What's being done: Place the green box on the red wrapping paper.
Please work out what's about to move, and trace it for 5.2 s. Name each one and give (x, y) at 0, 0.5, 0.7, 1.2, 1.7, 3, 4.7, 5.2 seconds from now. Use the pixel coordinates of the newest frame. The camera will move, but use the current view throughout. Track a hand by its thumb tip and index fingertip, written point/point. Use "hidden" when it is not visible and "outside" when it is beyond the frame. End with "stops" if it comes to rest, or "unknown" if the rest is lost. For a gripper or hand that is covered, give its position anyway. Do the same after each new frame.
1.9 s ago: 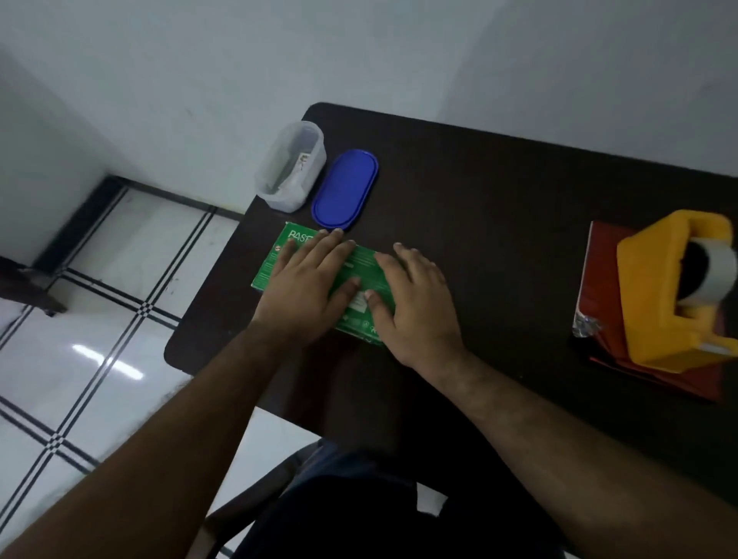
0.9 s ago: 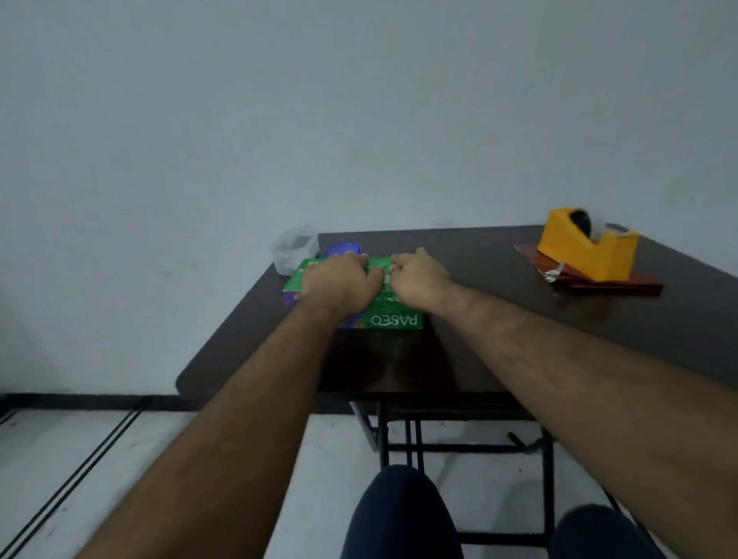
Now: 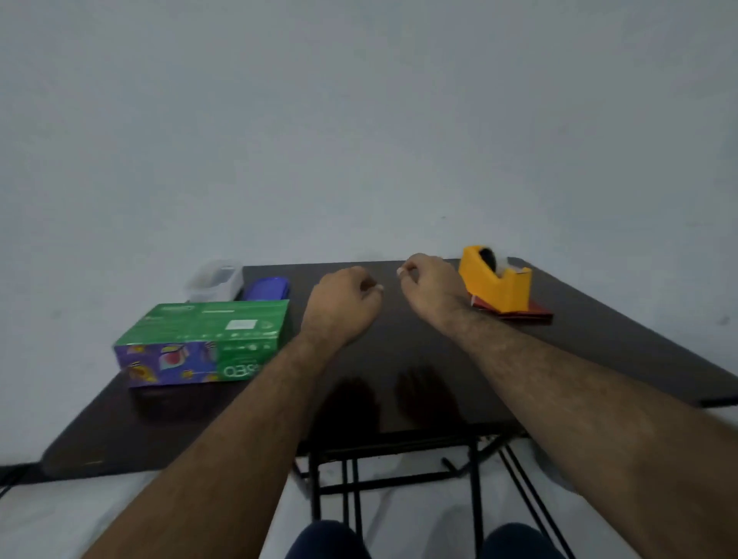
red foil wrapping paper: (507, 311) (507, 311) (488, 305) (476, 300) (434, 300) (416, 274) (378, 303) (432, 297)
left hand: (383, 286)/(374, 289) (489, 315)/(487, 298) (495, 317)/(481, 282) (469, 303)/(478, 305) (418, 307)/(423, 313) (397, 327)/(392, 313) (368, 284)/(375, 293) (319, 301)/(313, 297)
right hand: (402, 268)/(408, 275) (494, 283)/(532, 264) (499, 286)/(537, 268) (499, 275)/(533, 267) (500, 282)/(535, 271) (485, 273)/(491, 259) (428, 323)/(425, 313) (475, 267)/(473, 286)

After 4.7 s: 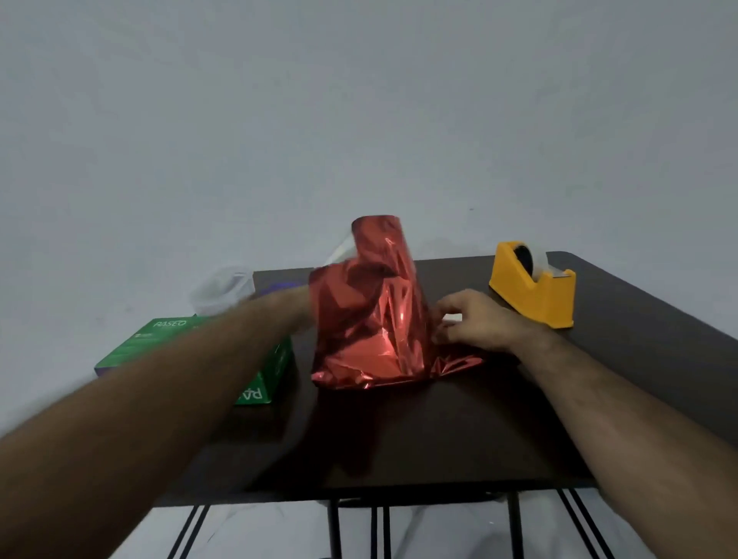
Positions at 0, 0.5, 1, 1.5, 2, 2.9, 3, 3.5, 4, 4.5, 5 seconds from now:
green tissue box: (184, 352) (184, 352) (184, 352) (184, 352) (184, 352) (184, 352) (184, 352) (184, 352) (217, 350) (342, 306) (399, 310)
red foil wrapping paper: (375, 317) (437, 309) (420, 368) (424, 366) (417, 358) (398, 354) stops
left hand: (354, 299)/(362, 309) (310, 315)/(307, 310) (374, 318)/(374, 315) (343, 380)/(371, 352) (381, 393)/(381, 319) (389, 366)/(379, 304) (388, 361)/(377, 299) (228, 410)/(274, 303) (204, 393)/(236, 307) (349, 331)/(355, 264) (417, 326)/(411, 275)
right hand: (434, 340)/(430, 328) (479, 277)/(478, 301) (433, 365)/(404, 331) (432, 373)/(418, 317) (464, 372)/(416, 331) (421, 368)/(416, 317) (414, 359)/(413, 312) (383, 408)/(363, 356) (344, 426)/(344, 354) (370, 345)/(402, 283) (441, 313)/(441, 263)

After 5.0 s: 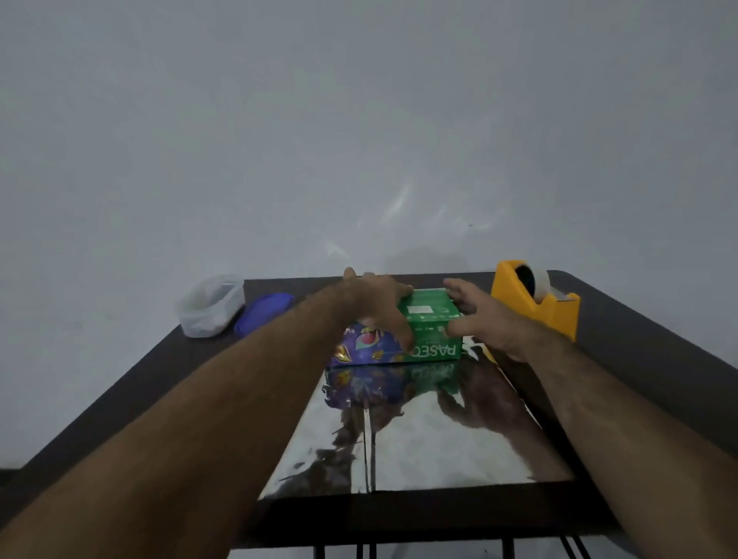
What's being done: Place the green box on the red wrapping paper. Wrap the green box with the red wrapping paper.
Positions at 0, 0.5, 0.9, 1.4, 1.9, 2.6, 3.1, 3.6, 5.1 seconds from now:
green tissue box: (398, 328) (396, 329) (391, 327) (388, 328) (392, 332) (392, 332) (392, 332) (392, 332) (381, 335)
red foil wrapping paper: (406, 375) (406, 375) (406, 375) (406, 375) (406, 375) (393, 379) (390, 363) (395, 383) (388, 383)
left hand: (419, 349)/(411, 293) (352, 349)/(339, 280) (348, 355)/(335, 299) (343, 355)/(331, 298) (321, 289)/(325, 292) (324, 302)/(315, 296) (301, 273)/(303, 273) (294, 315)/(302, 312) (368, 330)/(364, 300)
right hand: (443, 335)/(443, 282) (452, 370)/(437, 335) (460, 374)/(436, 346) (458, 355)/(443, 323) (453, 270)/(442, 264) (445, 301)/(441, 282) (463, 279)/(455, 253) (464, 315)/(442, 280) (404, 336)/(403, 307)

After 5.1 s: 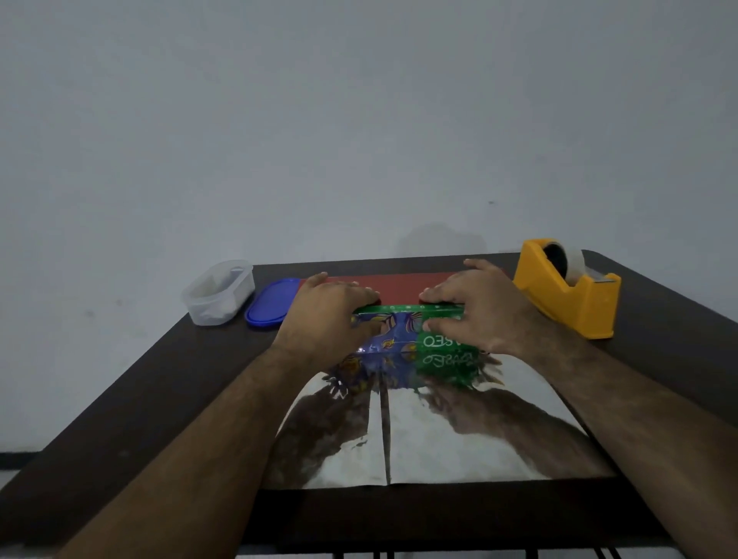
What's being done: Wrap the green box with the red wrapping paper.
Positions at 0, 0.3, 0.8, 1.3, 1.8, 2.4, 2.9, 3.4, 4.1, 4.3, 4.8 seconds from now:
red foil wrapping paper: (409, 375) (411, 375) (411, 370) (409, 362) (392, 365) (393, 361) stops
left hand: (384, 316)/(379, 284) (385, 321)/(380, 292) (383, 325)/(378, 309) (371, 316)/(380, 294) (340, 325)/(352, 298) (339, 321)/(353, 296) (359, 315)/(358, 281) (394, 300)/(397, 299) (390, 311)/(394, 306) stops
right hand: (424, 321)/(421, 290) (421, 321)/(421, 294) (424, 327)/(427, 308) (441, 348)/(436, 286) (415, 430)/(395, 384) (406, 378)/(406, 351) (421, 318)/(419, 298) (421, 320)/(420, 298) (419, 302)/(427, 291) (480, 251)/(485, 249) (598, 277)/(600, 279)

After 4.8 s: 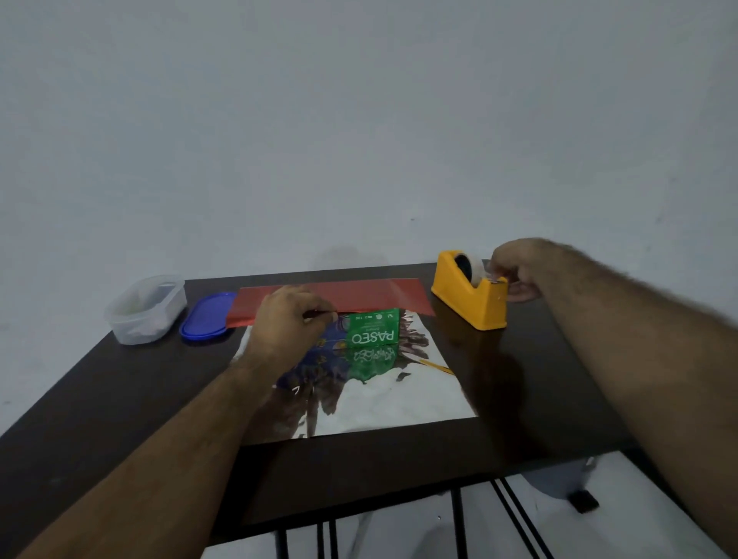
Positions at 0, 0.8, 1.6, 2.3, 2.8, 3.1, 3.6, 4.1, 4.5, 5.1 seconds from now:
red foil wrapping paper: (340, 357) (339, 358) (341, 359) (340, 360) (338, 359) (341, 359) (326, 357) stops
piece of clear tape: hidden hidden hidden hidden (494, 278) (396, 280) (348, 298) (336, 311) (335, 302) (335, 313)
left hand: (329, 315)/(333, 311) (331, 315)/(335, 311) (330, 314)/(334, 308) (330, 313)/(332, 306) (330, 312)/(333, 306) (329, 315)/(337, 303) (324, 316)/(310, 286) (326, 316)/(309, 287) (324, 317)/(311, 296) (324, 316)/(307, 295)
right hand: (494, 280)/(497, 281) (499, 269)/(505, 266) (506, 296)/(508, 289) (499, 301)/(506, 292) (487, 283)/(491, 282) (397, 287)/(389, 290) (343, 310)/(345, 310) (330, 315)/(368, 304) (331, 307)/(364, 298) (332, 312)/(360, 311)

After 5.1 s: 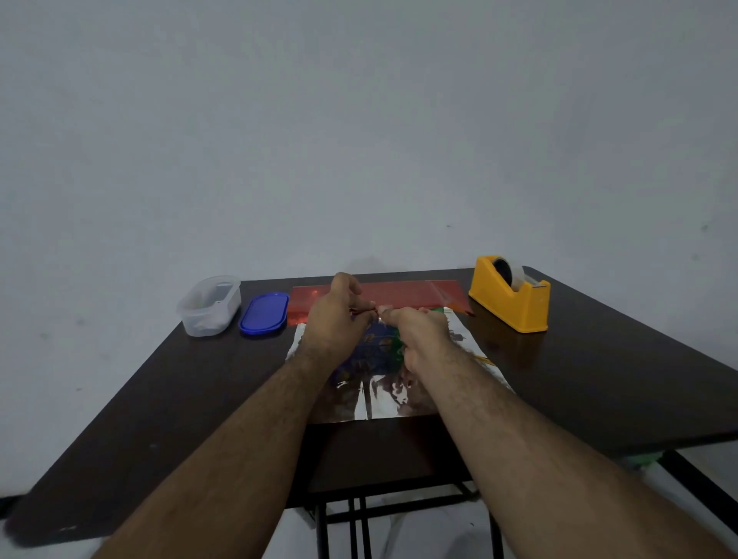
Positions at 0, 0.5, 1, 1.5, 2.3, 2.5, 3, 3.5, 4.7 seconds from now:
left hand: (372, 314)/(358, 293) (373, 315)/(359, 292) (370, 314)/(357, 294) (371, 314)/(357, 295) (370, 314)/(356, 294) (367, 317)/(360, 288) (436, 306)/(441, 307) (542, 287)/(526, 291) (518, 291)/(513, 279)
right hand: (380, 310)/(406, 310) (381, 319)/(399, 318) (396, 339)/(409, 342) (383, 312)/(383, 307) (380, 322)/(386, 290) (400, 320)/(414, 298) (528, 258)/(534, 272) (534, 284)/(546, 277) (545, 298)/(550, 298)

